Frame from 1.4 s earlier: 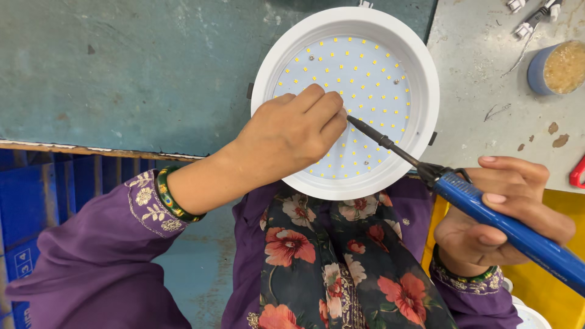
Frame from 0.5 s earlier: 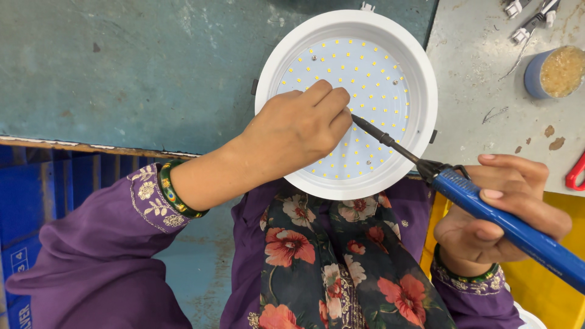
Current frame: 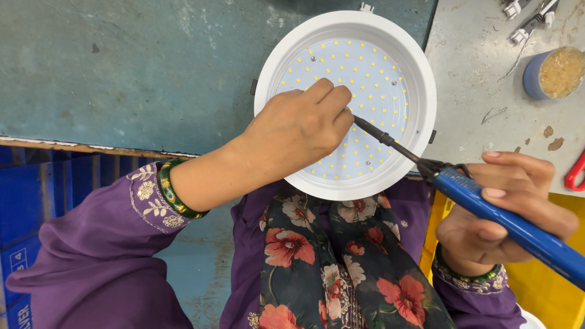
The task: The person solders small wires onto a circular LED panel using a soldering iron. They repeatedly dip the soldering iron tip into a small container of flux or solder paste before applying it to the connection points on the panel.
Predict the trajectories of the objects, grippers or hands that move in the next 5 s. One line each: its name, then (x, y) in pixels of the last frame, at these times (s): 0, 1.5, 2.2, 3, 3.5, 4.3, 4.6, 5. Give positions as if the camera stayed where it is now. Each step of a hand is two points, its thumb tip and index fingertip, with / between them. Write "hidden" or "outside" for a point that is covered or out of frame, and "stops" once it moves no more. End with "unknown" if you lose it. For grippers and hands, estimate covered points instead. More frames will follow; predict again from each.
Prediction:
blue soldering iron: (473, 199) (489, 190) (476, 185) (462, 196) (490, 195) (570, 215) (572, 206) (577, 201)
round white LED panel: (346, 106) (346, 106) (346, 106) (346, 106) (346, 106) (328, 77) (316, 57) (303, 47)
left hand: (329, 126)/(331, 119) (338, 109)/(330, 102) (340, 108)/(335, 101) (338, 108)/(334, 100) (337, 110)/(334, 100) (277, 160)/(303, 156) (206, 38)/(236, 45) (297, 112)/(298, 55)
right hand: (490, 233)/(504, 193) (511, 214)/(527, 189) (497, 207)/(517, 181) (475, 223)/(493, 191) (516, 226)/(534, 200) outside outside outside

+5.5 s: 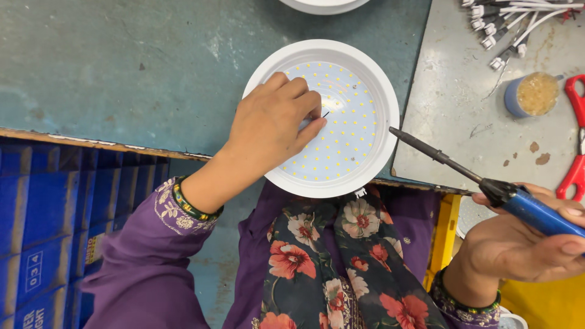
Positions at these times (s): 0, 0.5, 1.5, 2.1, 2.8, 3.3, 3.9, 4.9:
blue soldering iron: (527, 208) (508, 205) (522, 205) (521, 212) (520, 214) (516, 206) (464, 193) (428, 190)
round white LED panel: (321, 118) (323, 119) (323, 119) (323, 119) (323, 119) (314, 107) (317, 119) (317, 122)
left hand: (321, 123)/(311, 118) (315, 120)/(318, 114) (312, 133)/(316, 121) (318, 128)/(318, 123) (324, 124)/(326, 117) (310, 116)/(309, 109) (310, 133)/(309, 125) (308, 134)/(307, 128)
right hand: (576, 242)/(545, 207) (554, 240)/(541, 207) (561, 240)/(537, 206) (564, 249)/(546, 211) (565, 251)/(550, 214) (563, 243)/(540, 204) (501, 223)/(508, 195) (445, 216)/(461, 188)

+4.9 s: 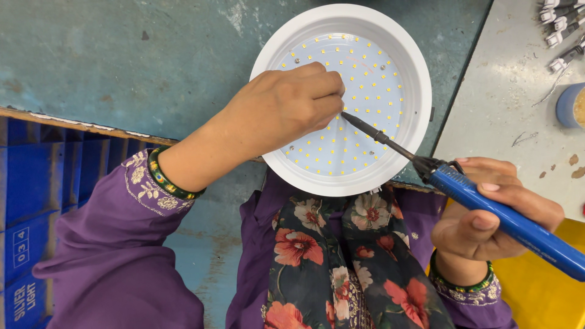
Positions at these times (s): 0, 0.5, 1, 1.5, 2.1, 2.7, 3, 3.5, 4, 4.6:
blue soldering iron: (462, 190) (462, 193) (459, 192) (466, 199) (462, 197) (457, 193) (458, 194) (474, 199) (454, 189) (498, 207)
right hand: (482, 223)/(500, 190) (486, 228)/(500, 192) (482, 226)/(500, 191) (491, 239)/(511, 201) (485, 237)/(504, 199) (479, 232)/(496, 196) (481, 235)/(499, 197) (496, 236)/(515, 203) (473, 226)/(492, 191) (535, 252)/(551, 222)

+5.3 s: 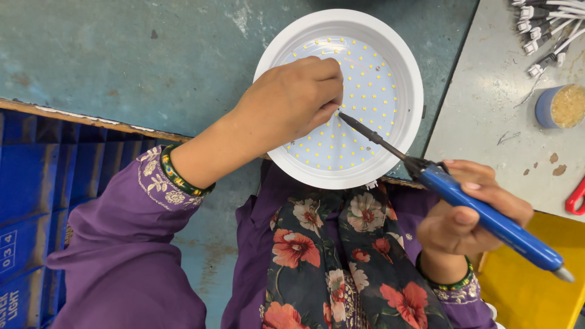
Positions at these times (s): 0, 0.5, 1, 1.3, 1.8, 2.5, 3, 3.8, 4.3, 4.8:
blue soldering iron: (448, 187) (445, 185) (484, 202) (557, 212) (543, 242) outside outside outside outside hidden
round white LED panel: (338, 99) (338, 99) (338, 99) (338, 99) (289, 71) outside hidden hidden hidden hidden
round white LED panel: hidden hidden hidden hidden outside outside outside (350, 51) (358, 70) (370, 80)
left hand: (336, 107)/(332, 102) (338, 107)/(334, 101) (340, 109)/(336, 103) (338, 112)/(335, 106) (258, 12)/outside outside outside (329, 142)/(360, 144) (342, 160)/(331, 120) (345, 130)/(326, 67)
right hand: (471, 221)/(487, 192) (459, 214)/(478, 188) (515, 243)/(535, 215) outside/(583, 209) (578, 268)/(560, 246) outside/(577, 238) outside outside outside outside

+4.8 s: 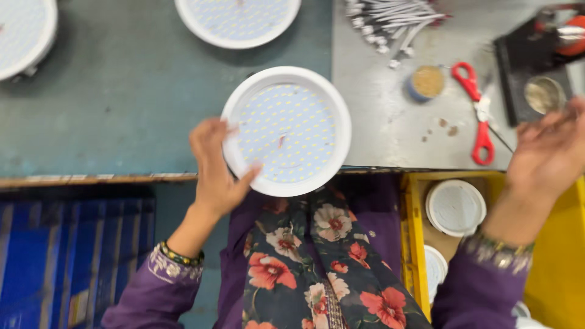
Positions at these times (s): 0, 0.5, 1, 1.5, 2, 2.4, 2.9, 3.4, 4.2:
round white LED panel: (286, 131) (295, 146) (339, 186) (336, 186) (305, 164) (288, 148) (295, 146) stops
left hand: (260, 163)/(231, 128) (258, 104)/(248, 110) (295, 132)/(290, 138) (289, 133)/(285, 136) (262, 122)/(256, 128) (254, 108)/(245, 102) (269, 142)/(270, 131) (288, 148)/(286, 144) (299, 149)/(298, 144)
right hand: outside/(569, 110) (354, 167)/(356, 144) (348, 187)/(357, 164) (347, 194)/(353, 174) (330, 208)/(328, 190) (325, 222)/(322, 195) (357, 192)/(358, 187) (348, 193)/(348, 189) (467, 148)/(477, 139)

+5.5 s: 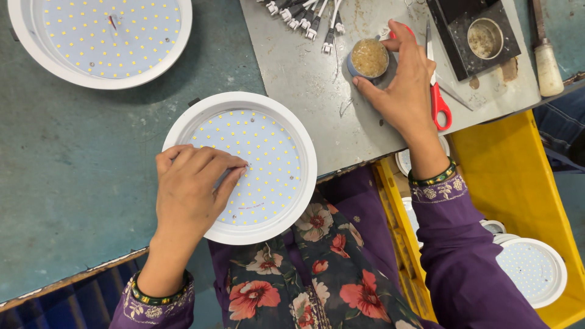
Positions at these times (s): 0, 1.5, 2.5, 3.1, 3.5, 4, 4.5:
small blue flux cup: (368, 60) (245, 157) (245, 155) (353, 81) stops
left hand: (241, 170)/(239, 164) (228, 194)/(235, 166) (231, 189)/(239, 164) (239, 179)/(232, 173) (233, 174)/(228, 170) (220, 177)/(213, 176) (232, 171)/(236, 170)
right hand: (358, 83)/(394, 23) (272, 164)/(228, 149) (277, 160)/(233, 147) (372, 98)/(397, 54) (532, 46)/(515, 43) unknown

